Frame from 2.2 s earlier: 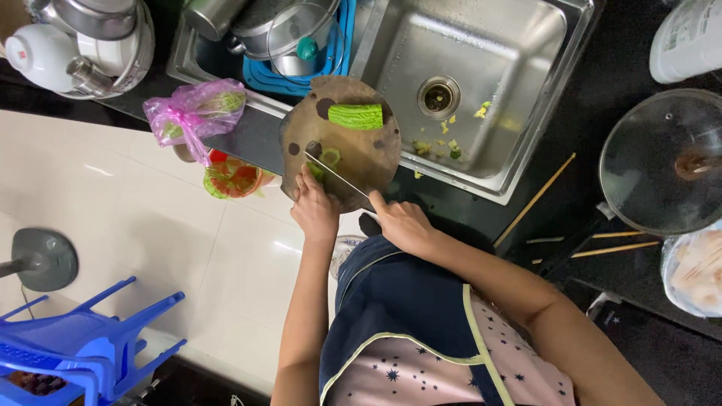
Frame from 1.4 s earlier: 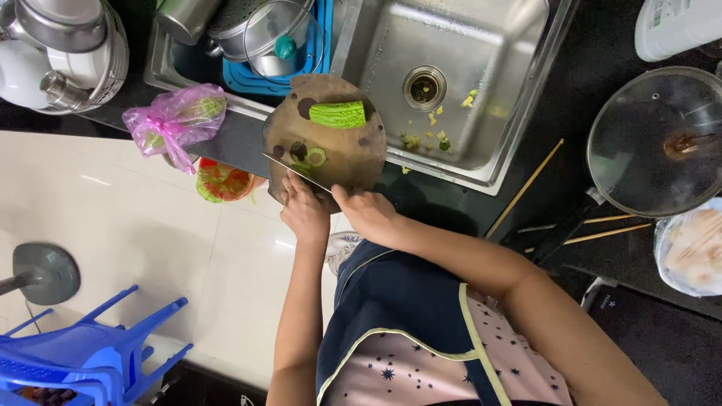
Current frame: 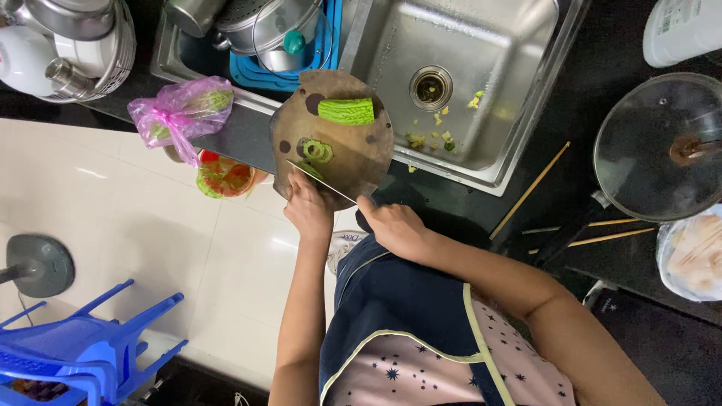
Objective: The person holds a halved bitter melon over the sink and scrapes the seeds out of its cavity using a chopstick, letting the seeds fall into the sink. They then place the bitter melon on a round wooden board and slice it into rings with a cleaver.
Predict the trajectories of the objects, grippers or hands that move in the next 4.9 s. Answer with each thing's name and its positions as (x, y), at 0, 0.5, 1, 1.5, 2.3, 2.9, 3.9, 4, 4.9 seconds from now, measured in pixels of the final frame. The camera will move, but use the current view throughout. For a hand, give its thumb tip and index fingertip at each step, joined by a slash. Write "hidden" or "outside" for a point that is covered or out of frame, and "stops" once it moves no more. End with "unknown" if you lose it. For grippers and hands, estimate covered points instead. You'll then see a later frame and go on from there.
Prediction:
steel cleaver: (325, 184) (320, 177) (331, 186) (328, 188) (339, 176) (331, 187) (328, 183) (337, 182) (315, 181)
right hand: (375, 218)/(371, 207) (366, 207)/(361, 198) (386, 217)/(379, 205) (383, 222)/(378, 210) (383, 218)/(379, 200) (383, 220)/(381, 211) (372, 221)/(370, 207) (377, 230)/(376, 208) (361, 211)/(359, 202)

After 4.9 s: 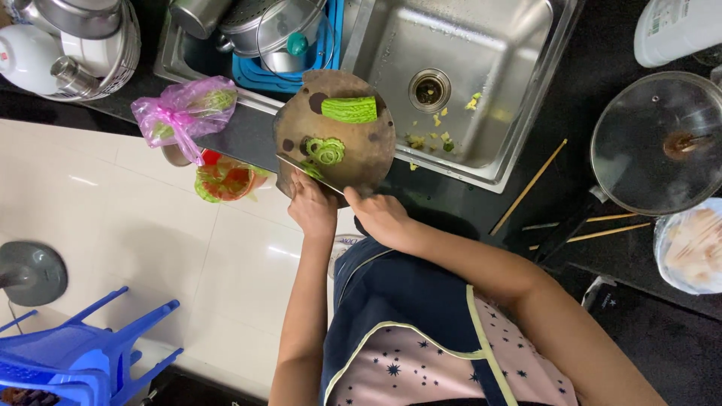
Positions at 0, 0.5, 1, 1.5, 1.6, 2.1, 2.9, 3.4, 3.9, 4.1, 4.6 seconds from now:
steel cleaver: (314, 177) (337, 179) (333, 191) (312, 174) (308, 170) (340, 178) (332, 191) (315, 180) (338, 185) (343, 175) (336, 195)
right hand: (359, 207)/(357, 198) (380, 213)/(376, 201) (385, 221)/(380, 207) (358, 205)/(355, 194) (354, 202)/(351, 191) (383, 214)/(379, 201) (384, 222)/(378, 210) (363, 210)/(358, 198) (381, 215)/(376, 206) (383, 212)/(382, 203) (386, 226)/(381, 213)

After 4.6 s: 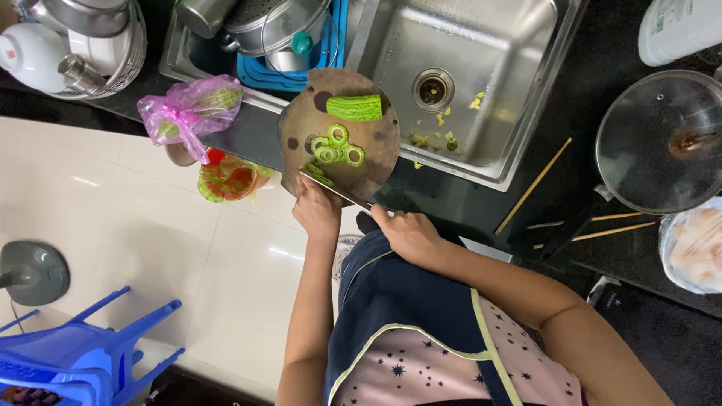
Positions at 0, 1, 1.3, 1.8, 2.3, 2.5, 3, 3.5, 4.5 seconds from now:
steel cleaver: (338, 193) (345, 175) (339, 192) (330, 186) (325, 175) (339, 179) (336, 190) (324, 183) (337, 189)
right hand: (388, 224)/(384, 211) (386, 211)/(383, 200) (391, 222)/(384, 209) (379, 217)/(376, 208) (368, 207)/(367, 199) (379, 211)/(378, 200) (388, 219)/(383, 206) (373, 215)/(370, 205) (389, 219)/(383, 207)

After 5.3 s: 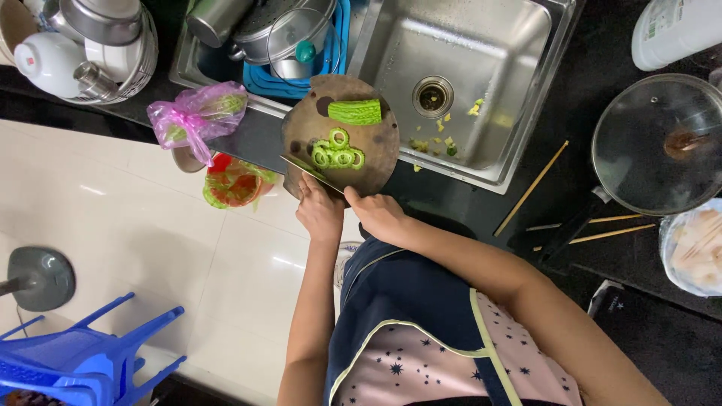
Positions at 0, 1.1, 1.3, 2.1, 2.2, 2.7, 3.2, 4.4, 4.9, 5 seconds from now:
steel cleaver: (316, 176) (336, 191) (325, 186) (348, 181) (353, 175) (342, 176) (340, 194) (337, 187) (343, 195) (342, 196)
right hand: (363, 209)/(357, 198) (386, 224)/(378, 210) (375, 217)/(368, 207) (381, 211)/(383, 201) (382, 209)/(385, 202) (387, 213)/(384, 203) (392, 226)/(386, 209) (380, 215)/(376, 206) (392, 224)/(387, 214) (392, 226)/(387, 214)

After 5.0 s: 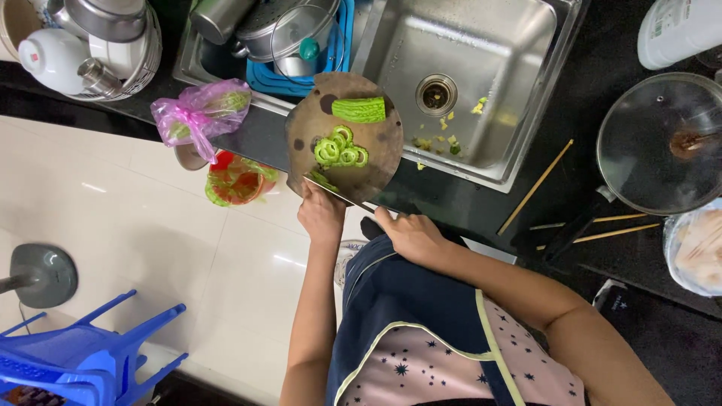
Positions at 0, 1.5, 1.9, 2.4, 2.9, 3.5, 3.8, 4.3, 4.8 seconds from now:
steel cleaver: (342, 196) (338, 195) (339, 193) (315, 176) (342, 182) (340, 196) (340, 196) (322, 186) (326, 185)
right hand: (392, 227)/(386, 214) (391, 223)/(383, 212) (389, 224)/(381, 211) (360, 207)/(355, 197) (382, 212)/(380, 201) (388, 225)/(384, 213) (389, 227)/(383, 214) (368, 215)/(363, 205) (374, 214)/(368, 204)

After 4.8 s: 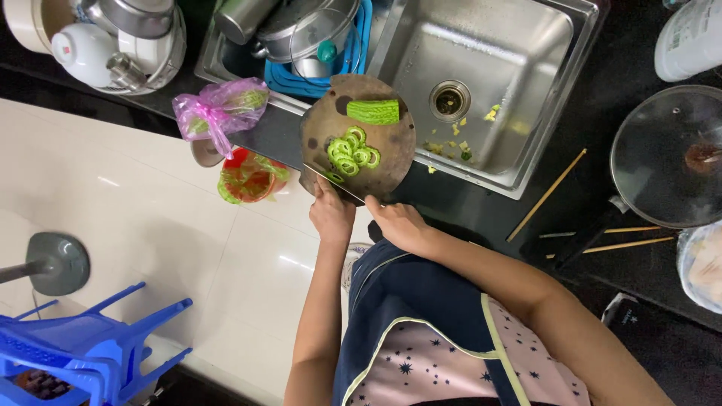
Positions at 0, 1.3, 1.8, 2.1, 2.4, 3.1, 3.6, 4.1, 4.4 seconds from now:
steel cleaver: (337, 186) (351, 198) (331, 181) (343, 186) (352, 199) (353, 201) (336, 190) (344, 175) (347, 182)
right hand: (383, 217)/(378, 206) (398, 228)/(395, 214) (376, 214)/(370, 202) (388, 219)/(381, 207) (399, 229)/(396, 215) (402, 234)/(398, 221) (380, 219)/(376, 209) (377, 207)/(379, 197) (390, 217)/(385, 200)

